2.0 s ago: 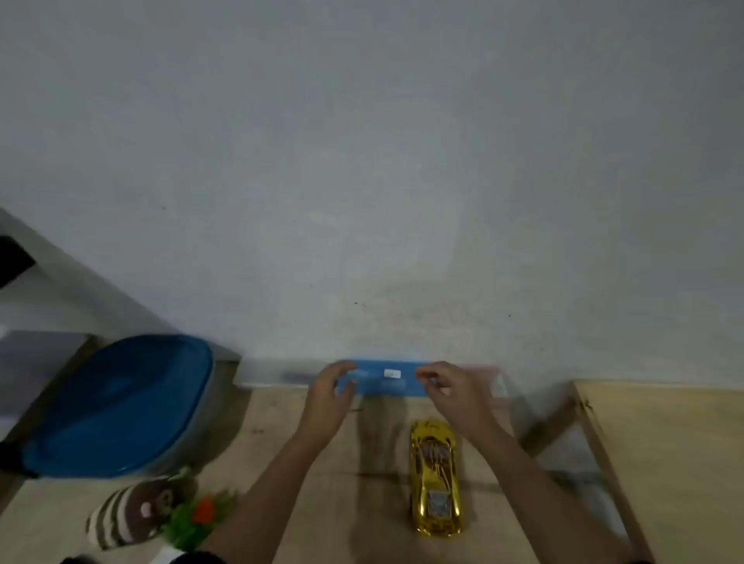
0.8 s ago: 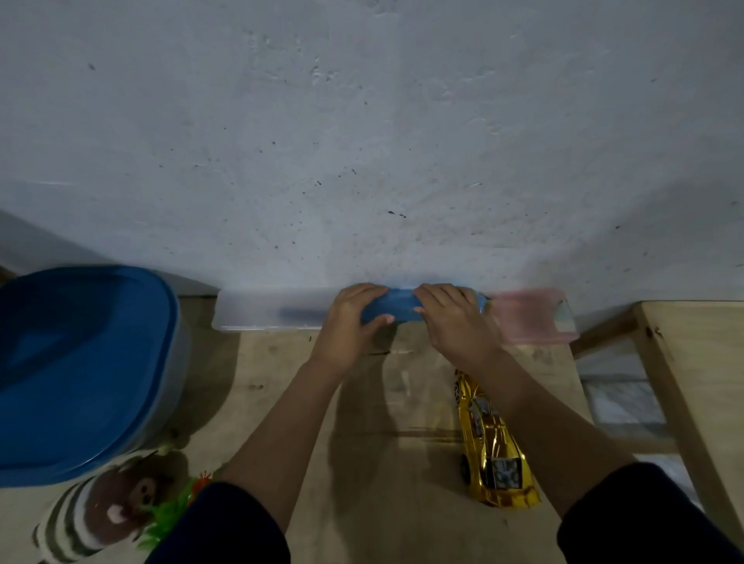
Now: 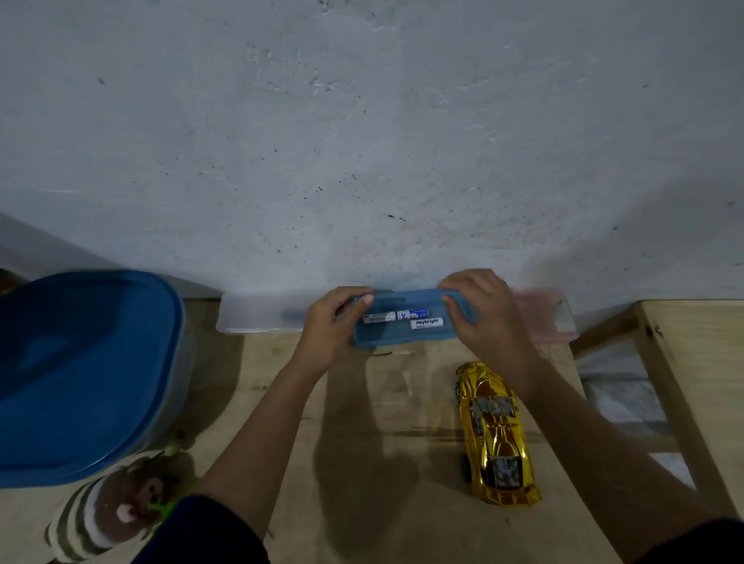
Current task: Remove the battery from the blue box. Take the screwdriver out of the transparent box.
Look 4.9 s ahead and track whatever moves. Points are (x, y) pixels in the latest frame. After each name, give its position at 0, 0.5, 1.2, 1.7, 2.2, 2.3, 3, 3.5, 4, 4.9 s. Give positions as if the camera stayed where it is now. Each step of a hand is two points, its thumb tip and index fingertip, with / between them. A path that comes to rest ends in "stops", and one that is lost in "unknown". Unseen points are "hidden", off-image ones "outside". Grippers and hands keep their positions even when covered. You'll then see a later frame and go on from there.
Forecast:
bunch of three AA batteries: (407, 317) (407, 317) (375, 324) (370, 330) (390, 332) (392, 332) (398, 368) (410, 361) stops
left hand: (367, 299)/(374, 290) (364, 282)/(370, 277) (366, 280)/(370, 276) (367, 286)/(373, 279) (365, 293)/(370, 283) (364, 290)/(368, 279) (364, 300)/(366, 286) (362, 334)/(366, 322) (310, 323)/(308, 293) (238, 321)/(213, 309)
right hand: (446, 297)/(440, 287) (415, 336)/(412, 305) (386, 341)/(377, 310) (366, 342)/(374, 319) (365, 341)/(391, 331) (366, 337)/(391, 330) (379, 376)/(390, 352) (427, 331)/(417, 314) (393, 320)/(393, 319) (280, 324)/(289, 306)

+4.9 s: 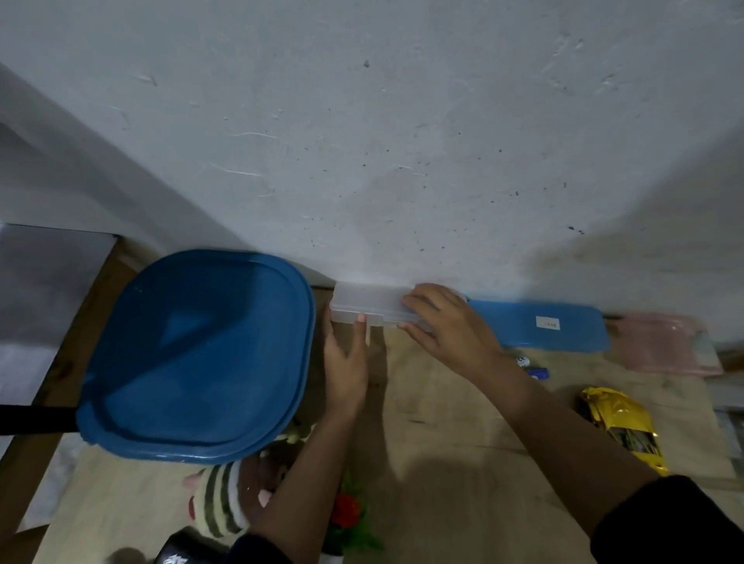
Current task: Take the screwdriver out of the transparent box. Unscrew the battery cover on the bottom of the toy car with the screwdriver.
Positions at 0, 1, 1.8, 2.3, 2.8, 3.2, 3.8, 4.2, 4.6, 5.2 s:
black-handled screwdriver: hidden (399, 314) (399, 314) (401, 321) (403, 323) (448, 311) outside (723, 514) (714, 512) outside
gold toy car: (623, 430) (623, 430) (623, 430) (623, 430) (623, 430) (641, 448) (666, 473) (659, 470) (678, 471) (689, 453)
left hand: (364, 314)/(331, 298) (365, 318)/(325, 297) (356, 334)/(329, 314) (356, 335)/(330, 315) (356, 336)/(330, 317) (358, 337)/(330, 321) (707, 498)/(641, 404) (719, 535)/(658, 427) (718, 532)/(664, 423) outside/(637, 387)
right hand: (403, 321)/(407, 303) (402, 294)/(409, 290) (423, 300)/(418, 290) (416, 322)/(411, 313) (403, 321)/(405, 308) (445, 309)/(445, 299) outside (679, 483)/(692, 488) (685, 487)/(685, 483) (691, 388)/(685, 347)

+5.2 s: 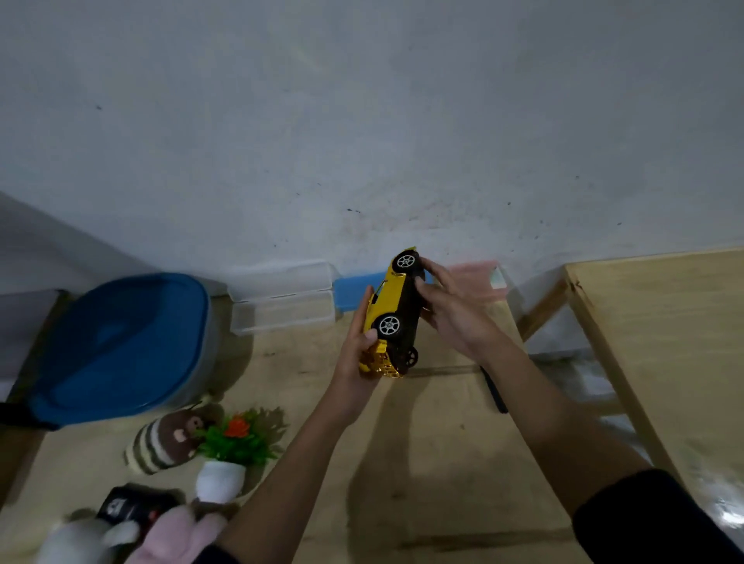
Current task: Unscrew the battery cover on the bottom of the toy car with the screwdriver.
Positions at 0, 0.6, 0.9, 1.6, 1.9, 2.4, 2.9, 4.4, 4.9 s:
black-handled screwdriver: (492, 385) (492, 385) (492, 385) (492, 385) (492, 385) (484, 373) (382, 274) (310, 272) (298, 258)
gold toy car: (394, 312) (388, 313) (392, 312) (388, 313) (370, 320) (343, 333) (322, 300) (307, 295) (301, 293)
black battery cover: hidden (390, 314) (394, 313) (390, 317) (372, 326) (344, 338) (325, 305) (306, 300) (302, 298)
left hand: (398, 338)/(381, 289) (405, 361)/(371, 274) (408, 358)/(386, 280) (392, 358)/(383, 296) (377, 363)/(363, 304) (353, 376)/(334, 317) (338, 341)/(313, 285) (315, 337)/(301, 276) (315, 334)/(297, 278)
right hand: (411, 283)/(408, 261) (388, 269)/(388, 238) (395, 267)/(393, 237) (390, 271)/(385, 244) (418, 275)/(412, 262) (483, 375)/(493, 378) (396, 277)/(389, 262) (326, 247)/(346, 254) (322, 252)/(318, 240)

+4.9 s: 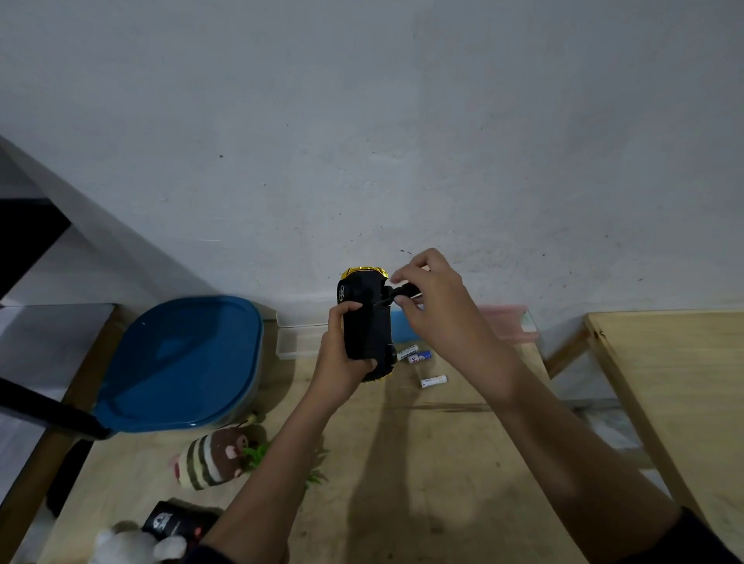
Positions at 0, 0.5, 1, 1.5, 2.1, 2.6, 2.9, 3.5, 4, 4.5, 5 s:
black-handled screwdriver: (401, 293) (392, 295) (394, 291) (399, 294) (455, 310) (438, 325) (437, 324) (436, 325) (430, 326) (407, 312) (420, 306)
gold toy car: (366, 323) (362, 324) (361, 320) (370, 321) (375, 342) (385, 339) (383, 338) (381, 337) (381, 336) (380, 332) (376, 325)
black battery cover: (366, 328) (364, 328) (364, 325) (371, 327) (373, 347) (382, 344) (380, 342) (378, 342) (378, 343) (377, 339) (375, 332)
left hand: (375, 362)/(363, 309) (373, 362)/(357, 308) (372, 356)/(353, 305) (380, 358)/(363, 306) (382, 379)/(370, 326) (389, 377)/(379, 325) (387, 377)/(378, 324) (382, 376)/(376, 323) (379, 377)/(379, 318) (379, 369)/(376, 319) (381, 360)/(373, 310)
right hand: (396, 288)/(391, 277) (394, 270)/(407, 276) (397, 287)/(386, 279) (399, 275)/(405, 271) (459, 308)/(450, 302) (443, 321)/(435, 316) (442, 318)/(434, 316) (445, 314)/(439, 322) (432, 311)/(434, 325) (426, 317)/(403, 310) (410, 297)/(417, 287)

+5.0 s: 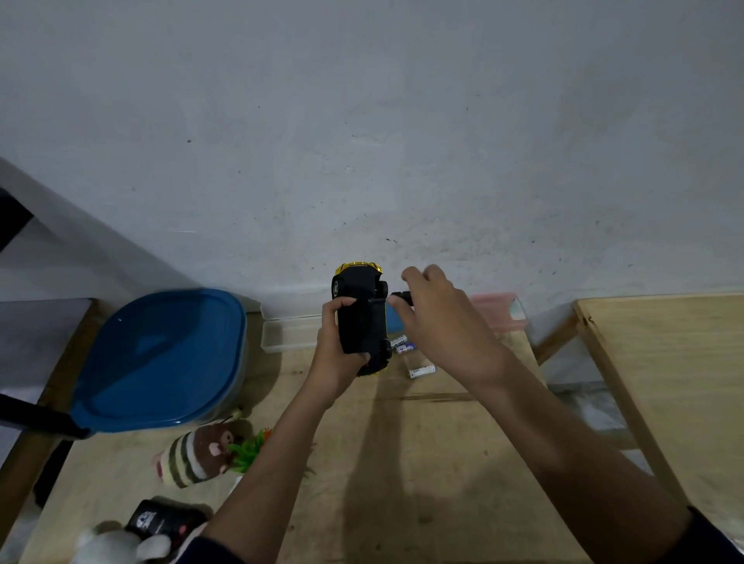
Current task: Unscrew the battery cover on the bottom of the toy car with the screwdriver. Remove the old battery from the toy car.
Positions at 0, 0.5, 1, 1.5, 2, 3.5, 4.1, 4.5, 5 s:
black-handled screwdriver: (401, 299) (478, 314) (494, 395) (499, 407) (506, 422) stops
gold toy car: (360, 317) (349, 334) (344, 368) (366, 380) (371, 381) (376, 396) (439, 371) (432, 376) (426, 383)
black battery cover: (362, 323) (348, 336) (339, 369) (360, 379) (365, 377) (453, 448) stops
blue and white AA battery: hidden hidden hidden hidden hidden (373, 387) (437, 361) (431, 367) (430, 375)
blue and white AA battery: hidden hidden hidden hidden hidden (376, 399) (441, 375) (435, 381) (430, 387)
blue and white AA battery: hidden hidden hidden hidden hidden (380, 412) (446, 388) (440, 395) (434, 401)
left hand: (366, 353)/(357, 302) (359, 370)/(341, 317) (356, 405)/(333, 354) (376, 417)/(356, 365) (382, 423)/(358, 360) (390, 430)/(356, 365) (456, 414)/(415, 342) (452, 424)/(411, 348) (447, 426)/(408, 351)
right hand: (393, 289)/(400, 278) (480, 314)/(479, 303) (501, 411)/(503, 400) (415, 365)/(408, 357) (386, 361)/(382, 362) (454, 404)/(448, 397) (468, 361)/(453, 349) (466, 362)/(448, 357) (459, 371)/(451, 372)

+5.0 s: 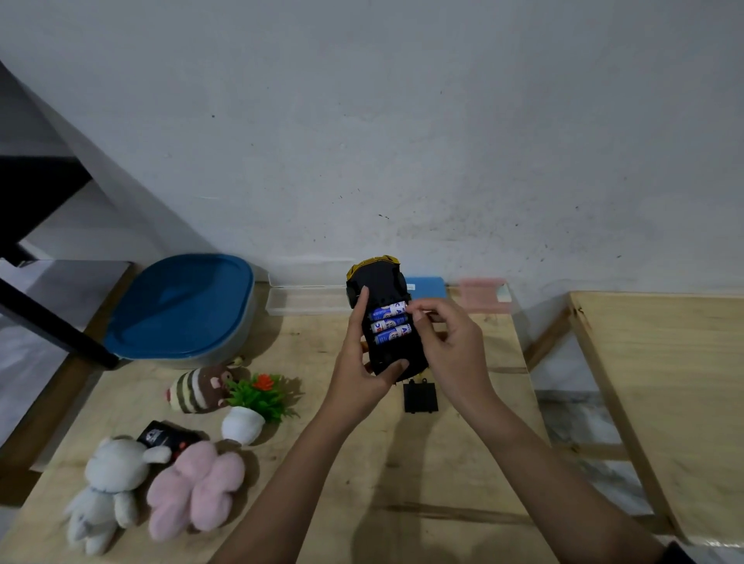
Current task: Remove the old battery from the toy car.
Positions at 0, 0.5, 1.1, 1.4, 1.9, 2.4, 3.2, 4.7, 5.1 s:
gold toy car: (387, 319) (393, 316) (399, 323) (400, 326) (404, 322) (402, 318) (389, 319) (391, 287) (389, 283)
blue and white AA battery: (389, 310) (397, 311) (450, 326) (447, 325) (443, 323) (438, 321) hidden (459, 321) (458, 321)
blue and white AA battery: (391, 322) (393, 323) (402, 328) (404, 328) (410, 324) (407, 321) (437, 299) (452, 310) (450, 307)
blue and white AA battery: (393, 334) (395, 334) (404, 340) (402, 341) (417, 334) (416, 332) (392, 334) (401, 306) (405, 300)
left hand: (405, 360)/(371, 287) (411, 361)/(382, 287) (420, 371)/(383, 288) (424, 374)/(387, 289) (425, 370)/(394, 285) (424, 370)/(392, 283) (403, 368)/(379, 278) (419, 340)/(373, 258) (420, 337)/(372, 252)
right hand: (416, 310)/(407, 307) (402, 311)/(404, 300) (420, 312)/(425, 282) (400, 325)/(417, 269) (396, 326)/(416, 268) (396, 325)/(413, 267) (437, 285)/(428, 279) (430, 295)/(420, 298) (424, 296)/(421, 288)

